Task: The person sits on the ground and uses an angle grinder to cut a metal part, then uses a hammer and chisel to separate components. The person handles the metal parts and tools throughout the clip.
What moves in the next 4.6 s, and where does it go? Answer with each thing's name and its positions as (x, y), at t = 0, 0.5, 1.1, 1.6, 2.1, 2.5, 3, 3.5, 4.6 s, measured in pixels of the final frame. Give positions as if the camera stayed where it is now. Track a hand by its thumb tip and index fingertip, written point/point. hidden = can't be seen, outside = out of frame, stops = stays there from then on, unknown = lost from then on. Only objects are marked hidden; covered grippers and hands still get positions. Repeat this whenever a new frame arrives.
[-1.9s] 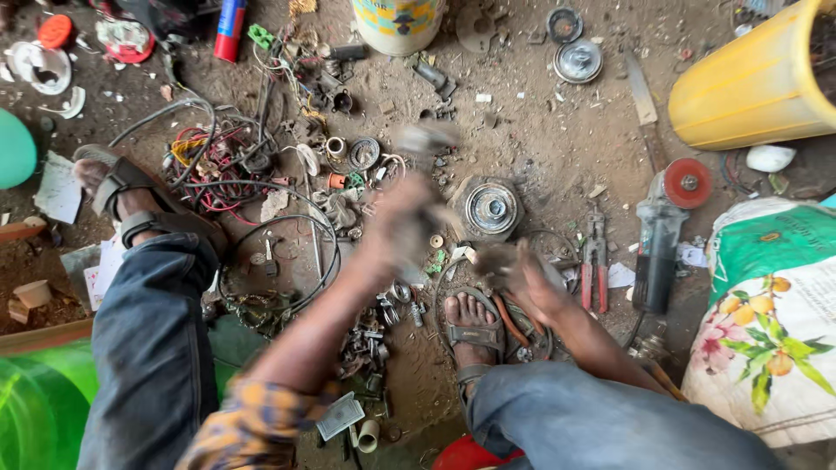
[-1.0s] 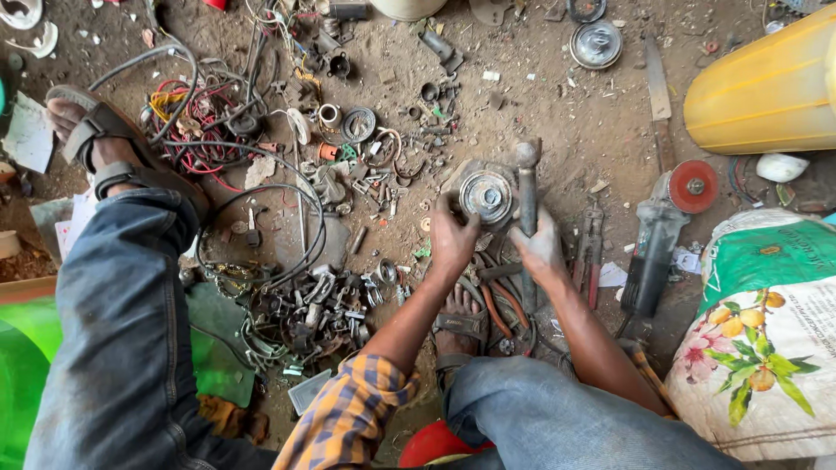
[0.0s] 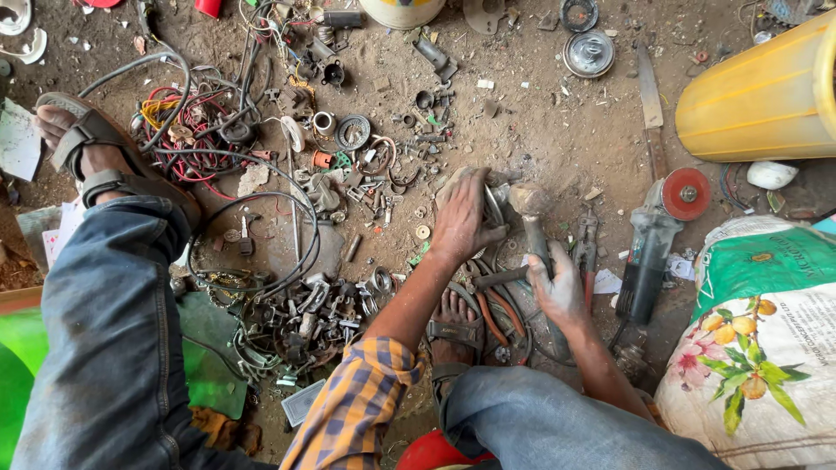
hammer with dark handle: (537, 245) (567, 247) (481, 299) (476, 301) (457, 322) (470, 320) (524, 276) (476, 285) (476, 285)
round silver metal part with hub: (491, 205) (474, 206) (451, 230) (448, 230) (447, 232) (451, 247) (416, 244) (426, 234) (412, 240)
left hand: (504, 231)/(482, 164) (483, 239)/(461, 168) (454, 262)/(437, 202) (441, 248)/(434, 205) (433, 246)/(430, 206) (442, 262)/(437, 221) (412, 266)/(396, 224) (431, 240)/(428, 220) (416, 237)/(421, 244)
right hand: (530, 257)/(532, 256) (540, 260)/(544, 258) (500, 288)/(505, 277) (516, 283)/(518, 284) (502, 297)/(511, 296) (512, 287)/(523, 295) (548, 255)/(563, 258) (464, 239)/(465, 228) (465, 247)/(465, 245)

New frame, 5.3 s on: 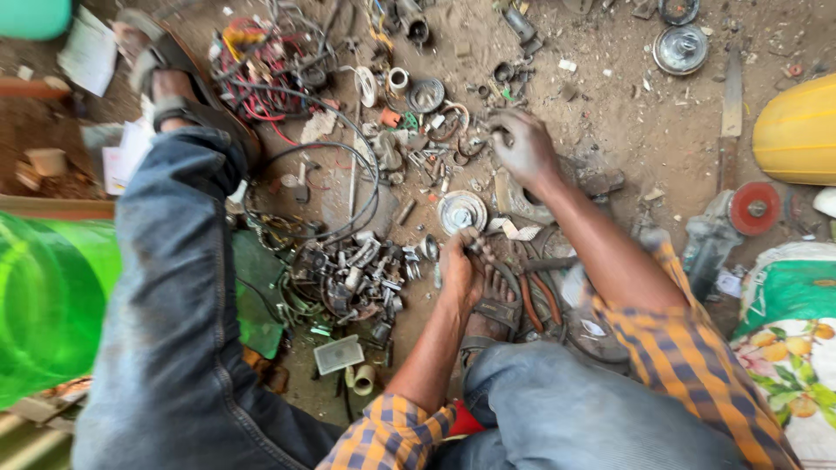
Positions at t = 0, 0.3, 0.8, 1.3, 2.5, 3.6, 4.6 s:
hammer with dark handle: (602, 196) (602, 196) (602, 196) (602, 196) (602, 196) (620, 237) (586, 234)
round silver metal part with hub: (461, 213) (461, 213) (461, 213) (461, 213) (501, 257) (547, 186) (547, 186)
left hand: (463, 234)/(477, 235) (441, 250)/(456, 255) (429, 249)/(457, 237) (382, 292)/(381, 282) (469, 229)/(513, 233) (460, 225)/(467, 231) (433, 221)/(438, 221)
right hand: (497, 136)/(491, 125) (471, 128)/(467, 115) (477, 224)/(477, 212) (484, 256)/(483, 247) (490, 291)/(535, 216) (600, 247)/(637, 227) (588, 266)/(588, 274)

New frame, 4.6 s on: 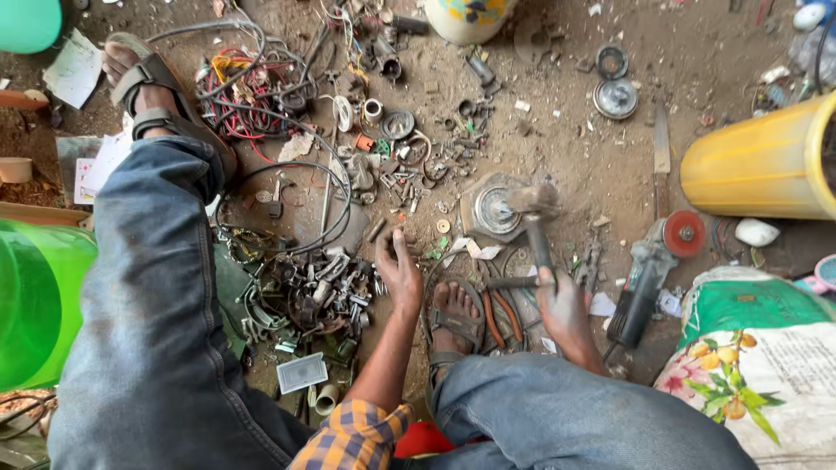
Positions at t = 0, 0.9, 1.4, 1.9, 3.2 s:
hammer with dark handle: (538, 242) (565, 232) (553, 228) (556, 244) (556, 244)
angle grinder with red disc: (650, 273) (650, 273) (650, 273) (666, 263) (669, 290)
left hand: (399, 229)/(404, 230) (408, 224)/(391, 225) (420, 231)/(408, 229) (451, 238)/(445, 232) (529, 310)/(538, 271)
right hand: (542, 274)/(542, 283) (560, 264)/(559, 273) (557, 265)/(568, 253) (641, 279)/(690, 275) (617, 326)/(635, 295)

